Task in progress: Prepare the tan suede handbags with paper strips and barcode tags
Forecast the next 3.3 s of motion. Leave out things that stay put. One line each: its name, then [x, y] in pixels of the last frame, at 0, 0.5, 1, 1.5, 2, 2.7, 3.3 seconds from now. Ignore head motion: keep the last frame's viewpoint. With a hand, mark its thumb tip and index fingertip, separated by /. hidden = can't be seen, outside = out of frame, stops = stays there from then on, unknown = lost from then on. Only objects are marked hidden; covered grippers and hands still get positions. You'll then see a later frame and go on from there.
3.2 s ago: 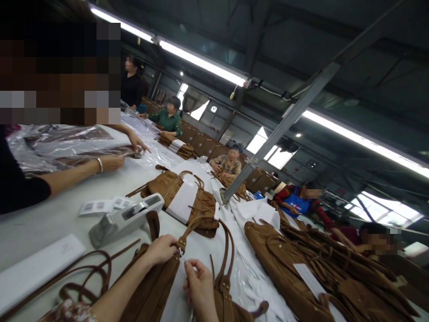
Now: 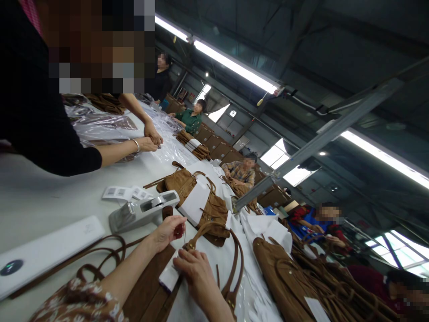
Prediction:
tan suede handbag with paper strip: [181, 302] [181, 302] [181, 302] [181, 302] [181, 302] [181, 302] outside
white barcode tag: [172, 272] [198, 245] [186, 262] [185, 260] [167, 235] [149, 310] outside
right hand: [185, 269]/[172, 266] [202, 243]/[199, 239] [192, 249]/[187, 243] [193, 251]/[185, 253] [206, 259]/[204, 249] [160, 289]/[157, 273] outside

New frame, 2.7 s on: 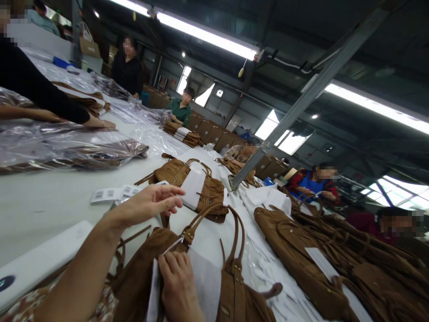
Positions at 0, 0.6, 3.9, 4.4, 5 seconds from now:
tan suede handbag with paper strip: [200, 292] outside [223, 153] [194, 187] [192, 188]
white barcode tag: [154, 288] [155, 309] [218, 122] [187, 167] [191, 163]
left hand: [180, 200]/[184, 194] [166, 271]/[175, 244] [199, 123]/[194, 124] unknown
right hand: [164, 269]/[158, 256] outside [262, 157]/[259, 159] [223, 194]/[223, 195] [224, 196]/[227, 198]

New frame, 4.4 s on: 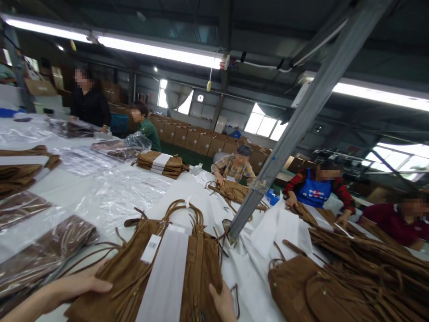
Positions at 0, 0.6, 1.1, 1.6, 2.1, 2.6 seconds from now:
tan suede handbag with paper strip: [166, 277] [164, 280] [166, 277] [167, 277] [169, 276] [166, 289]
white barcode tag: [151, 249] [151, 249] [160, 247] [172, 240] [173, 236] [174, 236]
right hand: [212, 285]/[213, 279] [213, 286]/[220, 280] stops

